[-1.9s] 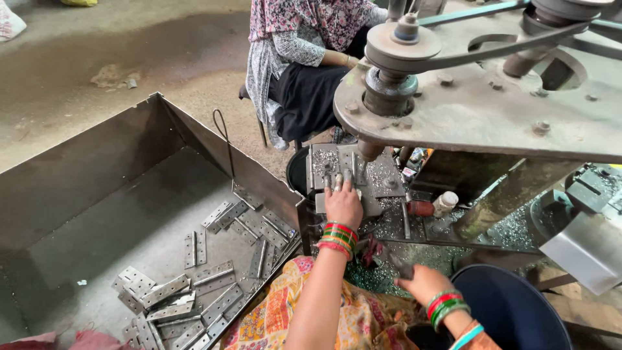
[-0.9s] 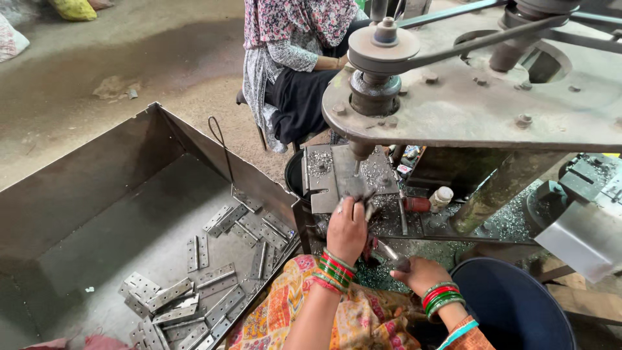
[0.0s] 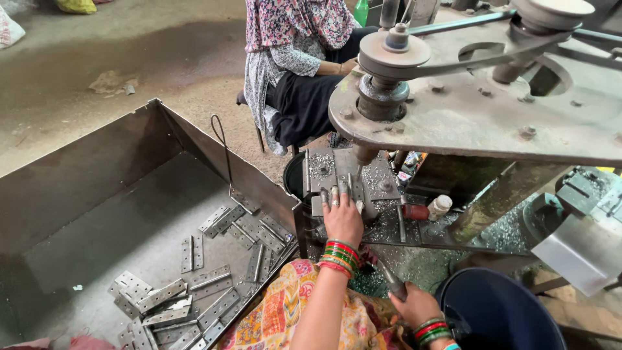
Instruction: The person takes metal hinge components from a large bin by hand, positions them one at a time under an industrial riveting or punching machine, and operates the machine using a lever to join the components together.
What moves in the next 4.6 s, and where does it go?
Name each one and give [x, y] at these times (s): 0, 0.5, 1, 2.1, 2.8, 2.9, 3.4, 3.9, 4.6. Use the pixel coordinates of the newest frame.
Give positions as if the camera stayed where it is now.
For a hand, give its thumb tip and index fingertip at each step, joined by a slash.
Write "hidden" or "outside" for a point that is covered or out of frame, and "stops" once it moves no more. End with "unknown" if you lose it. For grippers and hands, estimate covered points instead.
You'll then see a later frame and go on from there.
machine lever with dark handle: [387, 274] [388, 276] [390, 274] [390, 270] [391, 260] [392, 256] [399, 263] [394, 254] [393, 259]
steel hinge: [350, 187] [351, 182] [350, 173] [349, 161] hidden hidden hidden hidden hidden
steel hinge: [162, 296] [162, 296] [162, 296] [162, 296] [162, 296] [162, 296] [177, 294] [178, 277] [203, 267]
left hand: [353, 210]/[348, 199] [353, 204]/[349, 200] [355, 202]/[350, 196] [353, 189]/[349, 189] [296, 237]/[286, 221] [253, 256]/[249, 239] [162, 301]/[168, 288] [181, 285]/[175, 272] [208, 274]/[213, 261]
right hand: [389, 293]/[404, 290] [389, 296]/[403, 295] [391, 296]/[402, 291] [392, 289]/[406, 288] [395, 280]/[410, 280] [397, 277]/[412, 277] [401, 283]/[414, 283] [397, 276]/[411, 278] [396, 280]/[407, 282]

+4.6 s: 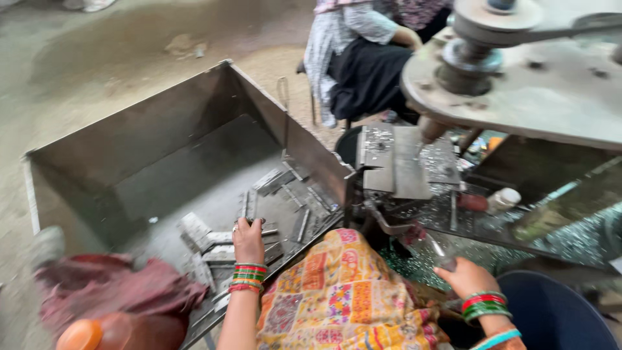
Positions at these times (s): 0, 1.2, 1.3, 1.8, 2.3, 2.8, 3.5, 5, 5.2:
machine lever with dark handle: [436, 249] [438, 251] [437, 248] [435, 253] [436, 250] [431, 263] [435, 248] [437, 249] [437, 253]
steel hinge: [251, 224] [409, 191] [409, 189] [409, 168] [407, 167] [407, 173] [405, 156] [409, 173] [395, 178]
left hand: [254, 231]/[260, 220] [409, 215]/[405, 196] [412, 215]/[406, 202] [410, 187]/[407, 174] [409, 189]/[405, 181] [408, 191]/[405, 186] [405, 179]/[401, 178] [419, 193]/[421, 189] [405, 197]/[405, 173]
right hand: [437, 269]/[447, 274] [436, 271]/[449, 273] [435, 270]/[450, 275] [436, 273]/[451, 275] [437, 273]/[456, 275] [434, 282]/[447, 282] [437, 273]/[453, 272] stops

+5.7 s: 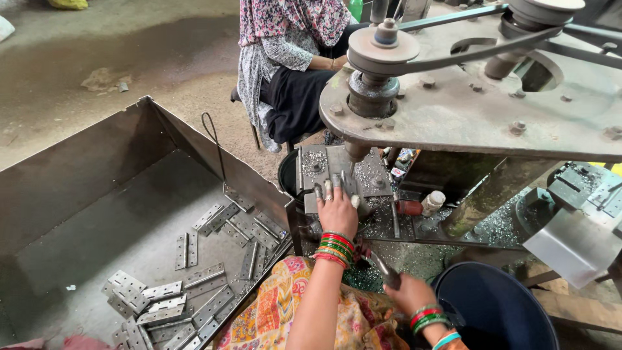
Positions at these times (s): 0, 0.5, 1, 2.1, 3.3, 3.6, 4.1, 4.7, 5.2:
machine lever with dark handle: [382, 265] [380, 270] [380, 269] [389, 255] [381, 262] [381, 265] [379, 268] [382, 259] [382, 263]
steel hinge: [343, 185] [342, 176] [340, 170] hidden hidden hidden hidden hidden hidden
steel hinge: [162, 311] [162, 311] [162, 311] [162, 311] [315, 198] [345, 208] [338, 185] [338, 174] [337, 166]
left hand: [347, 203]/[340, 190] [344, 196]/[341, 190] [343, 191]/[339, 187] [299, 239]/[294, 222] [311, 209]/[313, 195] [351, 231]/[344, 216] [344, 208]/[339, 197] [343, 196]/[340, 193] [343, 192]/[339, 192]
right hand: [384, 289]/[399, 288] [383, 293]/[394, 292] [383, 287]/[396, 285] [391, 274]/[407, 274] [382, 280]/[397, 277] [382, 283]/[395, 281] [380, 285]/[393, 284] [385, 284]/[402, 281] [385, 285]/[398, 284]

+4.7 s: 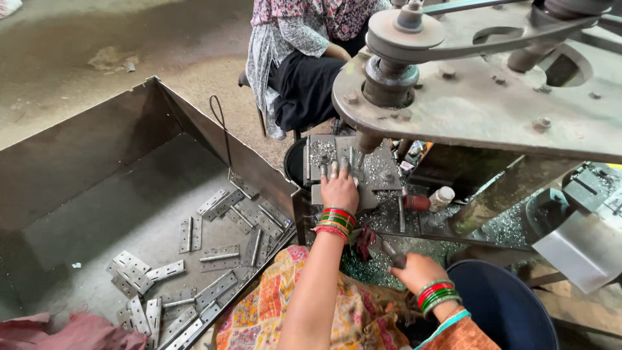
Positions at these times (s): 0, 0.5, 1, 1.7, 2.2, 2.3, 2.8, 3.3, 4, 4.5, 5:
machine lever with dark handle: [389, 250] [388, 254] [389, 252] [391, 254] [391, 257] [391, 253] [389, 258] [387, 253] [390, 271] [406, 251] [400, 255]
steel hinge: [350, 162] [349, 154] [361, 188] [349, 187] [359, 178] [359, 176] [354, 172] [351, 163] [343, 158] [350, 158] [350, 158]
left hand: [353, 185]/[350, 182] [353, 181]/[349, 180] [358, 220]/[356, 212] [355, 201]/[354, 181] [362, 195]/[355, 184] [361, 197]/[356, 188] [356, 197]/[352, 187] [354, 188]/[350, 182] [352, 194]/[349, 190] [183, 255]/[175, 245] [143, 294]/[132, 260]

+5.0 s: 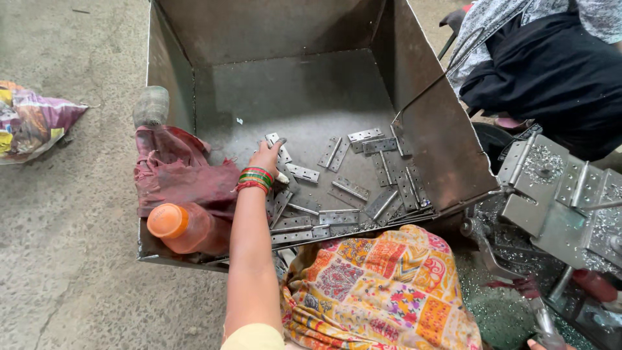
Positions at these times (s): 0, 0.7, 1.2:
steel hinge: [279, 153] [494, 210] [554, 213]
left hand: [275, 173]/[282, 142] [476, 231]/[485, 225] [534, 237]/[532, 223]

